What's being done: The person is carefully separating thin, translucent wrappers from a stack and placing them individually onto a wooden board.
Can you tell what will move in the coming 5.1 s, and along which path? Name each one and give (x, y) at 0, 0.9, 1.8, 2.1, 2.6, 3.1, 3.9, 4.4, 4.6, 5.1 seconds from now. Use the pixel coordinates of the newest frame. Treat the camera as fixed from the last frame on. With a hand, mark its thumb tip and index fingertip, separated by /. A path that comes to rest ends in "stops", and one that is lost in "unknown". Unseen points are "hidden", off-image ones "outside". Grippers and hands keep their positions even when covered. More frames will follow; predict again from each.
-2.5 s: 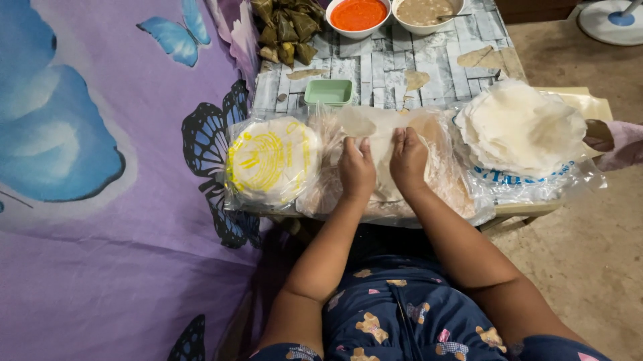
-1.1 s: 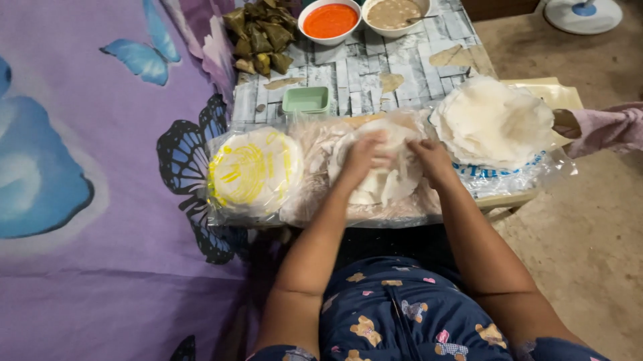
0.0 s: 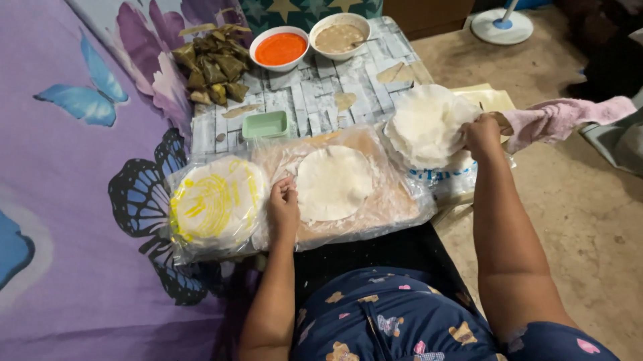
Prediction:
thin translucent round wrapper: (334, 183) (334, 183) (334, 183) (332, 177) (331, 172) (331, 164) (338, 132) (402, 85) (436, 116) (437, 123)
left hand: (291, 190)/(290, 180) (290, 193)/(292, 182) (287, 188)/(288, 178) (289, 188)/(289, 179) (318, 200)/(290, 171) (317, 203)/(310, 177) (308, 204)/(307, 182) stops
right hand: (465, 127)/(474, 122) (402, 115)/(413, 106) (312, 219)/(317, 198) (321, 212)/(323, 200) (328, 191)/(328, 188) (349, 157)/(348, 158) (352, 108)/(356, 116) (445, 86)/(448, 85) (468, 107)/(473, 110) (409, 128)/(414, 110)

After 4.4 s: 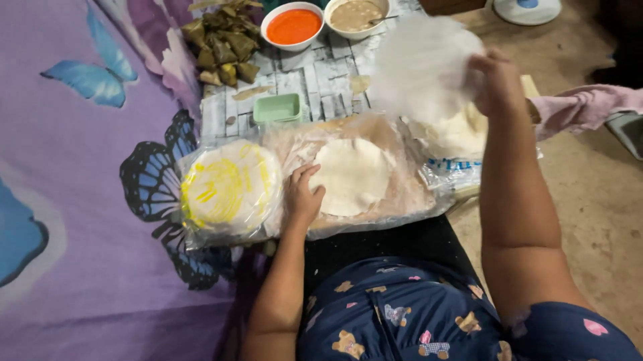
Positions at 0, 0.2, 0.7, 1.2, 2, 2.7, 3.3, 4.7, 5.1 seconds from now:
thin translucent round wrapper: (424, 68) (456, 102) (458, 109) stops
thin translucent round wrapper: (351, 176) (351, 176) (351, 176) (351, 176) (351, 176) (351, 176) (345, 164) (358, 154) (353, 154)
left hand: (318, 188)/(319, 167) (318, 186)/(320, 166) (320, 187)/(317, 167) (303, 181)/(304, 164) (297, 177)/(296, 161) (300, 174)/(298, 160) (324, 187)/(308, 157) (344, 174)/(320, 160) (345, 175)/(320, 159)
right hand: (470, 70)/(474, 69) (492, 93)/(498, 96) (427, 115)/(433, 96) (383, 151)/(380, 135) (349, 198)/(340, 186) (325, 198)/(330, 184) (342, 178)/(345, 181) (362, 144)/(364, 142) (368, 137)/(362, 140)

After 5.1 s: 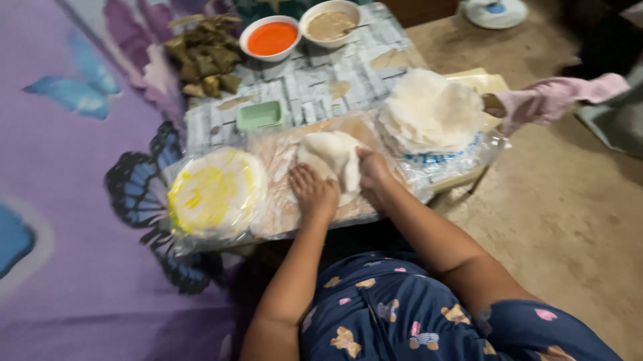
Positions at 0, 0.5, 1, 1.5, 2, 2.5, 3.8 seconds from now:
thin translucent round wrapper: (334, 158) (340, 152) (347, 149) (343, 149) (338, 137) (326, 142) (330, 165)
left hand: (329, 181)/(305, 166) (330, 181)/(311, 161) (331, 182)/(314, 162) (332, 182)/(314, 162) (332, 182)/(314, 160) (326, 178)/(311, 159) (313, 167)/(314, 172)
right hand: (350, 142)/(344, 146) (365, 136)/(373, 139) (379, 127)/(376, 136) (371, 124)/(374, 135) (368, 122)/(373, 131) (361, 105)/(361, 118) (321, 183)/(322, 171)

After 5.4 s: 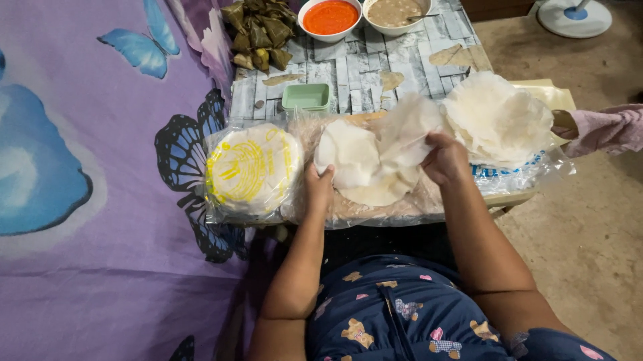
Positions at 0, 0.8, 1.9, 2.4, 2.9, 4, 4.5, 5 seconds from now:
thin translucent round wrapper: (410, 132) (495, 104) (493, 117) (493, 117) (493, 117) (493, 117) (493, 117) hidden
thin translucent round wrapper: (348, 153) (356, 161) (366, 159) (371, 163) (366, 157) (395, 135) (427, 101) (490, 112)
left hand: (331, 165)/(320, 159) (330, 166)/(328, 164) (341, 161)/(343, 158) (356, 164)/(360, 160) (345, 157)/(346, 159) (329, 170)/(326, 159) (322, 171)/(318, 161) (321, 162)/(325, 160)
right hand: (428, 134)/(422, 130) (536, 124)/(530, 123) (365, 166)/(370, 146) (363, 162)/(358, 159) (366, 177)/(360, 168) (417, 132)/(410, 145) (449, 93)/(452, 100) (534, 98)/(549, 89)

